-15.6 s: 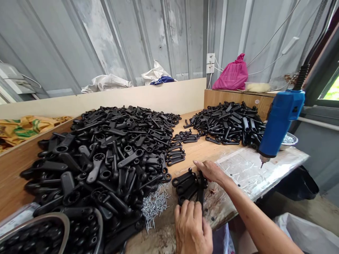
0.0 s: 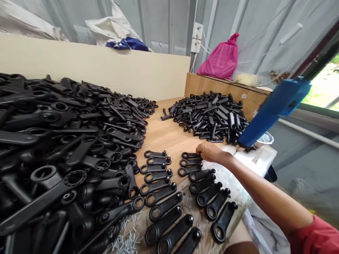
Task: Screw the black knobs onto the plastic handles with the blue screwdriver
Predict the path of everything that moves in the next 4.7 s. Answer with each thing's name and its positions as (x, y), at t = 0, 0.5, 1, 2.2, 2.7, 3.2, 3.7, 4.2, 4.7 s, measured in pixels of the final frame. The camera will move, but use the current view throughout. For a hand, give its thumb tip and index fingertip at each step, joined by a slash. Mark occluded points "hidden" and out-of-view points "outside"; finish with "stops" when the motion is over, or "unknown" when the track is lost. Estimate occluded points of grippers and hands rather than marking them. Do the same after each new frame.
black plastic handle with knob: hidden hidden hidden hidden outside hidden hidden outside (236, 234)
right hand: (195, 156)/(196, 154) (204, 158)/(199, 153) (247, 167)/(247, 170) outside outside outside unknown

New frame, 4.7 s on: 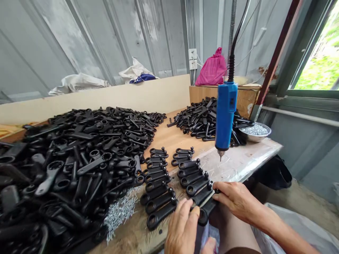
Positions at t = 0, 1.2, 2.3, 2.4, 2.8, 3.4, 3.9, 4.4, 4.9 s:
blue electric screwdriver: (226, 116) (226, 116) (226, 116) (226, 116) (226, 116) (186, 116) (208, 119) (207, 115) (224, 114)
black plastic handle with knob: (208, 208) (203, 200) hidden hidden hidden hidden hidden hidden hidden
left hand: (204, 236)/(200, 207) (203, 205)/(195, 179) (218, 215)/(193, 169) (219, 210)/(194, 171) (204, 193)/(193, 172) (220, 213)/(195, 169) (218, 207)/(195, 167) (199, 181)/(200, 171) (208, 191)/(199, 172)
right hand: (213, 193)/(214, 196) (194, 173)/(190, 160) (203, 201)/(197, 170) (203, 206)/(196, 171) (213, 175)/(210, 161) (190, 134)/(182, 115) (193, 132)/(194, 127) (191, 123)/(193, 125) (210, 124)/(204, 118)

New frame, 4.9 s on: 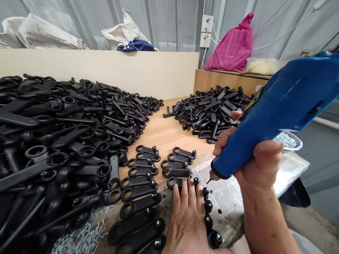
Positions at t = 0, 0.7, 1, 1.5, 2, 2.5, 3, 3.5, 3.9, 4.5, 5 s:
blue electric screwdriver: (273, 116) (265, 122) (256, 125) (253, 122) (277, 132) (255, 118) (252, 118) (245, 119) (291, 133) (305, 141) (299, 139)
left hand: (210, 217)/(200, 186) (226, 247)/(201, 187) (207, 217)/(200, 186) (203, 212)/(200, 187) (200, 204)/(200, 186) (200, 201)/(201, 187) (199, 203)/(201, 187) (197, 204)/(200, 187) (235, 252)/(201, 185) (232, 248)/(201, 185) (233, 248)/(201, 185)
right hand: (278, 144)/(233, 119) (274, 147)/(231, 120) (255, 147)/(225, 120) (219, 161)/(214, 162) (284, 149)/(248, 106) (221, 145)/(211, 119) (209, 149)/(208, 121) (197, 160)/(198, 148) (255, 162)/(239, 156) (293, 191)/(253, 127) (288, 200)/(248, 129)

